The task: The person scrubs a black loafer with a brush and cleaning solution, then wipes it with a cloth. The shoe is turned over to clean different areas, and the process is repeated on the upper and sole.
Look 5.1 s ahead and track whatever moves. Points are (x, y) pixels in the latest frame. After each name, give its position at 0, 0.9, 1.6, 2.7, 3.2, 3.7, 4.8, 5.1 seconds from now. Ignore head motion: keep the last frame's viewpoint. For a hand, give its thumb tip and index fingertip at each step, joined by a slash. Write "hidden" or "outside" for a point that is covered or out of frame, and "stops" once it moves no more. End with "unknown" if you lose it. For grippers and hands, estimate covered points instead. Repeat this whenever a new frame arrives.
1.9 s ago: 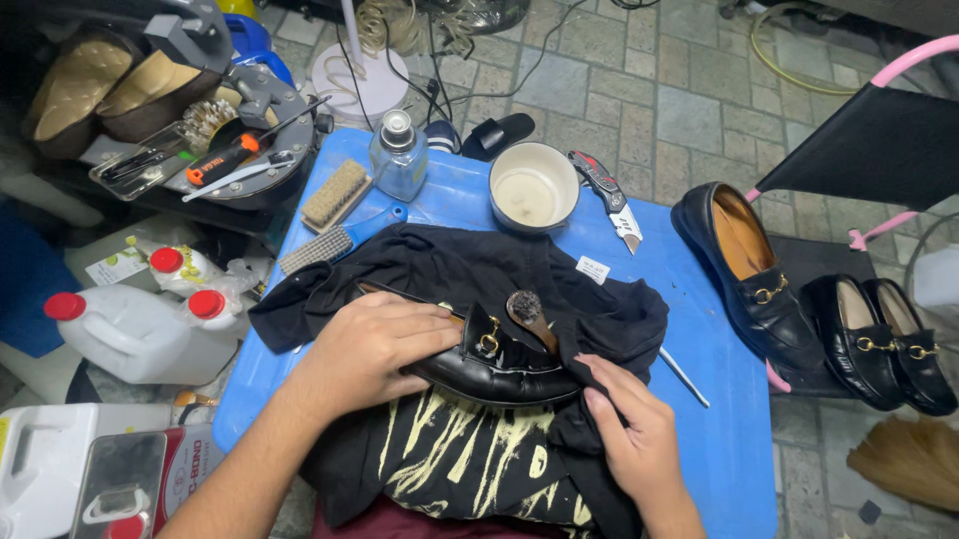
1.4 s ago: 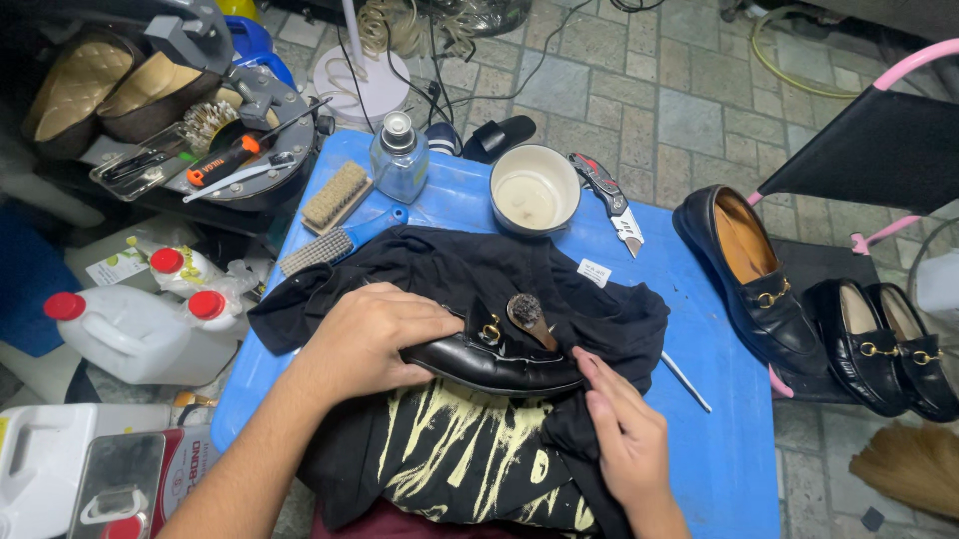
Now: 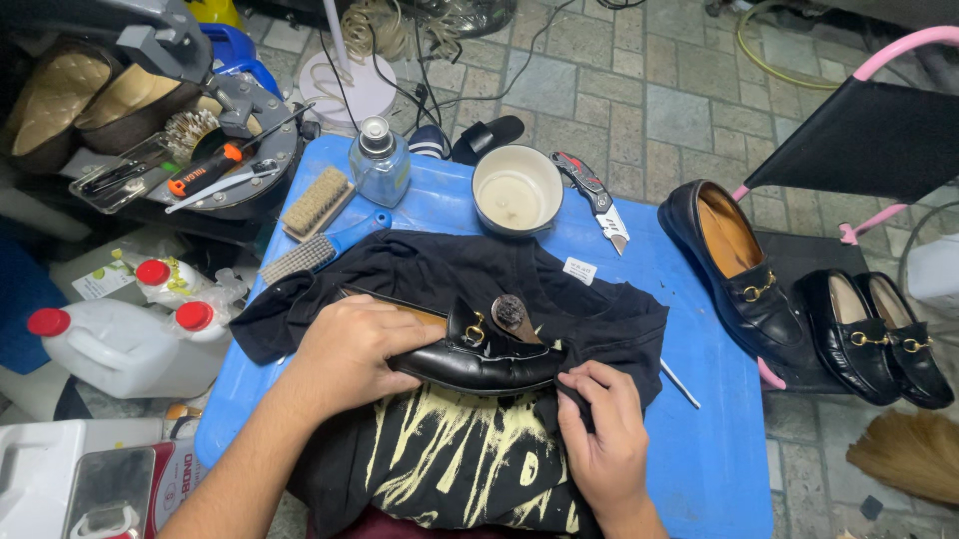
black loafer with gold buckle: (457, 349) (458, 348) (378, 332) (455, 304) (437, 326) (434, 340) (448, 322) (448, 322)
wooden-handled round brush: (520, 323) (520, 323) (520, 323) (585, 331) (489, 393) (560, 269) (506, 299) (491, 309)
black T-shirt with yellow print: (462, 407) (457, 407) (454, 392) (462, 382) stops
left hand: (415, 385)/(438, 332) (414, 381)/(439, 329) (377, 390)/(364, 353) (445, 353)/(438, 290) (410, 275)/(430, 287) (456, 427)/(404, 382) (454, 299)/(430, 302) (453, 302)/(434, 304)
right hand: (564, 393)/(574, 374) (507, 410)/(515, 388) (657, 353)/(669, 338) (606, 368)/(631, 339) (567, 425)/(561, 390) (622, 307)/(622, 269) (560, 339)/(562, 310) (558, 355)/(562, 328)

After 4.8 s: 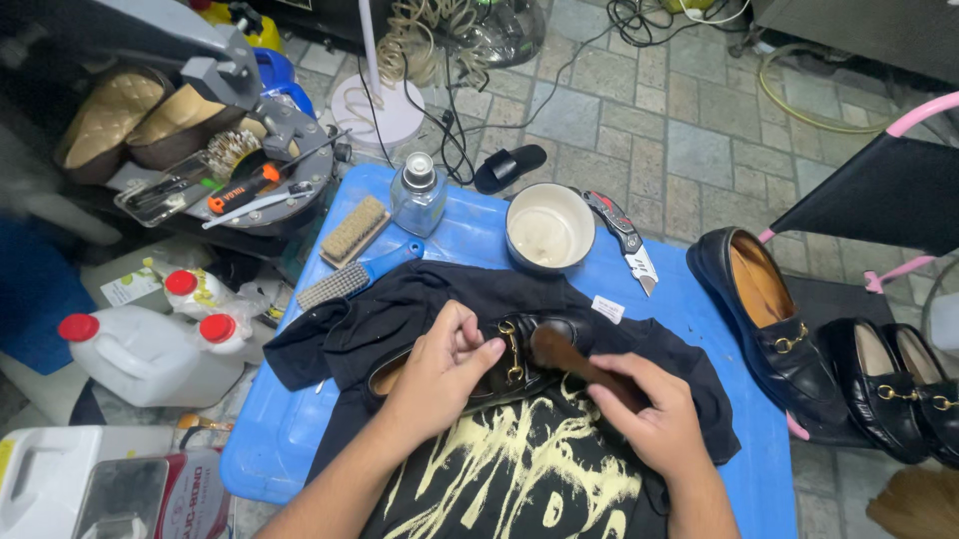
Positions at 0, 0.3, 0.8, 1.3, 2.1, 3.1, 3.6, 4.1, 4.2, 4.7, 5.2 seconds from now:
wooden-handled round brush: (584, 368) (570, 378) (596, 349) (557, 373) (547, 346) (607, 363) (564, 414) (540, 422) (564, 419) (620, 377) (533, 344)
left hand: (499, 342)/(474, 342) (498, 344)/(478, 344) (503, 333)/(490, 326) (494, 326)/(491, 333) (471, 321)/(507, 298) (454, 323)/(494, 286) (456, 320)/(501, 290) (463, 319)/(505, 293) (466, 319)/(502, 290) (468, 323)/(501, 294) (466, 333)/(501, 289)
right hand: (599, 391)/(603, 361) (595, 406)/(601, 379) (616, 381)/(628, 360) (576, 411)/(587, 382) (571, 383)/(573, 353) (622, 397)/(637, 375) (594, 434)/(593, 399) (578, 440)/(577, 406) (599, 440)/(597, 407) (640, 405)/(652, 374) (560, 373)/(557, 348)

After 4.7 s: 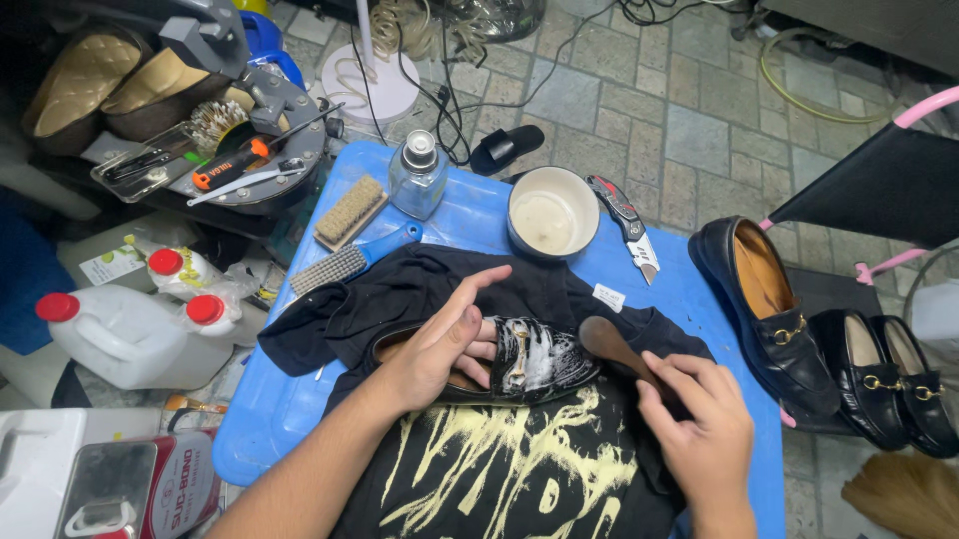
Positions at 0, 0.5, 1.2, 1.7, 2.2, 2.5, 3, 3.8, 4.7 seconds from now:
black loafer with gold buckle: (491, 361) (497, 363) (495, 364) (495, 364) (493, 365) (495, 363) (489, 356) (519, 369) (569, 356)
wooden-handled round brush: (626, 356) (539, 326) (602, 335) (580, 384) (546, 404) (571, 402) (672, 399) (540, 292) (540, 292)
black T-shirt with yellow print: (502, 412) (502, 412) (502, 412) (502, 412) (502, 412) (502, 412) (502, 412) (502, 412) (521, 431)
left hand: (471, 306)/(502, 275) (469, 316)/(501, 270) (469, 320)/(501, 271) (467, 304)/(500, 268) (466, 315)/(499, 272) (463, 316)/(497, 271) (430, 267)/(482, 258) (500, 314)/(514, 288) (566, 440)/(605, 388)
right hand: (643, 383)/(655, 352) (564, 353)/(559, 328) (623, 374)/(625, 340) (604, 412)/(598, 372) (587, 428)/(578, 389) (606, 424)/(595, 388) (693, 427)/(689, 395) (669, 428)/(727, 380) (752, 444)/(775, 444)

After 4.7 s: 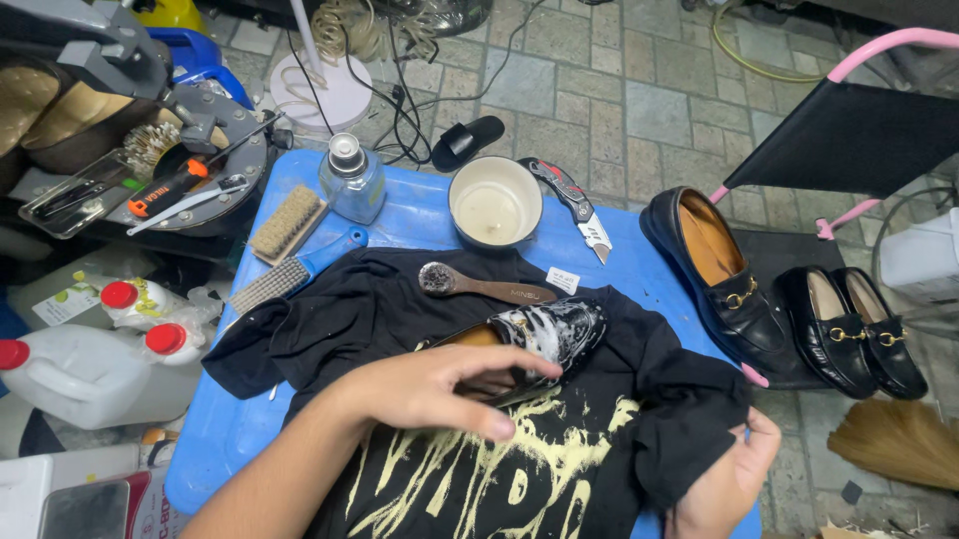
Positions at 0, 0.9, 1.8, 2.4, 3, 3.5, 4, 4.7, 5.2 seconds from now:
black loafer with gold buckle: (509, 347) (512, 341) (520, 368) (509, 364) (455, 382) (485, 387) (481, 386) (503, 368) (487, 368)
black T-shirt with yellow print: (479, 427) (463, 416) (449, 377) (464, 405) (432, 392) (422, 401) (429, 417) (451, 417) (443, 414)
left hand: (504, 433)/(552, 375) (480, 395)/(520, 277) (484, 526)/(454, 446) (524, 434)/(488, 381) (487, 443)/(505, 380) (537, 497)/(505, 418) (424, 409)/(382, 365) (470, 397)/(404, 281) (473, 404)/(411, 303)
right hand: (714, 415)/(736, 413) (560, 397)/(568, 346) (669, 349)/(659, 332) (569, 340)/(570, 304) (533, 379)/(523, 341) (585, 347)/(581, 337) (570, 333)/(573, 319) (601, 341)/(595, 329) (544, 383)/(556, 357)

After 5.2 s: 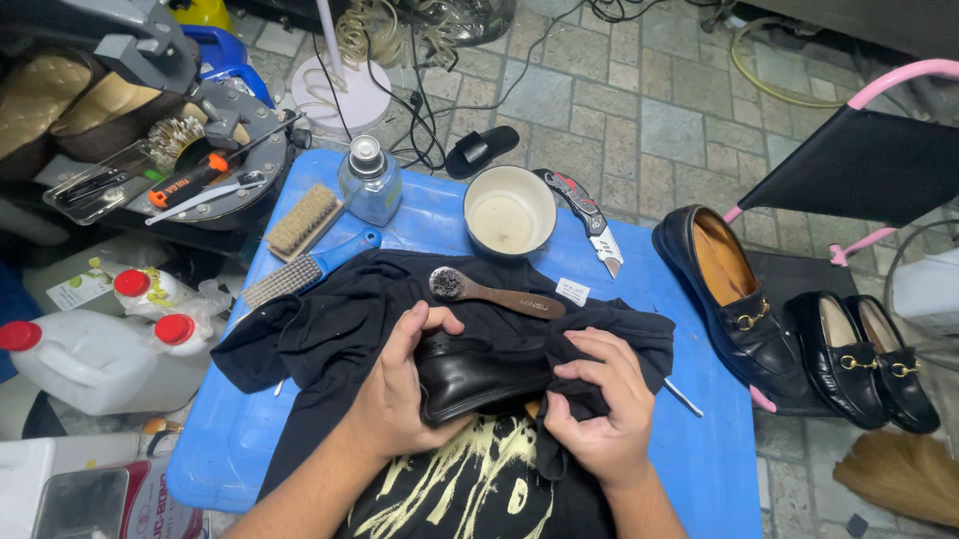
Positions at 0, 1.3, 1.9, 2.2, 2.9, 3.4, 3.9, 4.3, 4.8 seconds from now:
black loafer with gold buckle: (494, 374) (496, 353) (501, 351) (503, 355) (528, 344) (533, 345) (523, 351) (525, 355) (516, 356)
left hand: (478, 411)/(422, 307) (436, 350)/(392, 272) (439, 356)/(404, 271) (438, 352)/(397, 273) (554, 356)/(536, 299) (548, 360)/(570, 284) (540, 340)/(569, 278) (539, 356)/(558, 280) (532, 347)/(533, 270)
right hand: (550, 391)/(563, 365) (569, 377)/(570, 361) (574, 355)/(573, 329) (600, 391)/(582, 380) (614, 364)/(610, 348) (605, 374)/(616, 352) (568, 415)/(573, 392) (576, 399)/(576, 352) (593, 392)/(575, 371)

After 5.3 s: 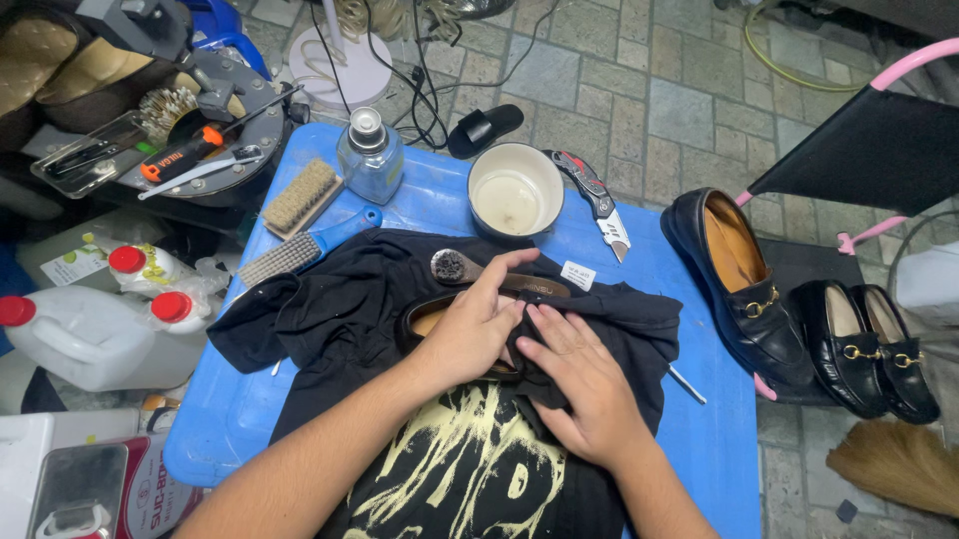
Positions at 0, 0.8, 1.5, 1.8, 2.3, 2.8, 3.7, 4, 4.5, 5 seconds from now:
black loafer with gold buckle: (506, 341) (517, 334) (515, 328) (517, 335) (519, 326) (526, 332) (522, 333) (517, 326) (520, 323) (524, 329)
left hand: (520, 306)/(533, 255) (521, 315)/(504, 278) (526, 338)/(530, 322) (521, 350)/(547, 319) (517, 334)/(520, 319) (525, 351)/(528, 337) (521, 393)/(517, 377) (532, 384)/(522, 368) (540, 348)/(524, 325) (529, 372)/(534, 333)
right hand: (543, 400)/(531, 343) (561, 384)/(557, 342) (564, 382)/(571, 349) (564, 382)/(574, 354) (559, 391)/(567, 342) (570, 356)/(573, 328) (549, 347)/(565, 327) (559, 379)/(558, 340) (557, 374)/(566, 340) (552, 379)/(559, 327)

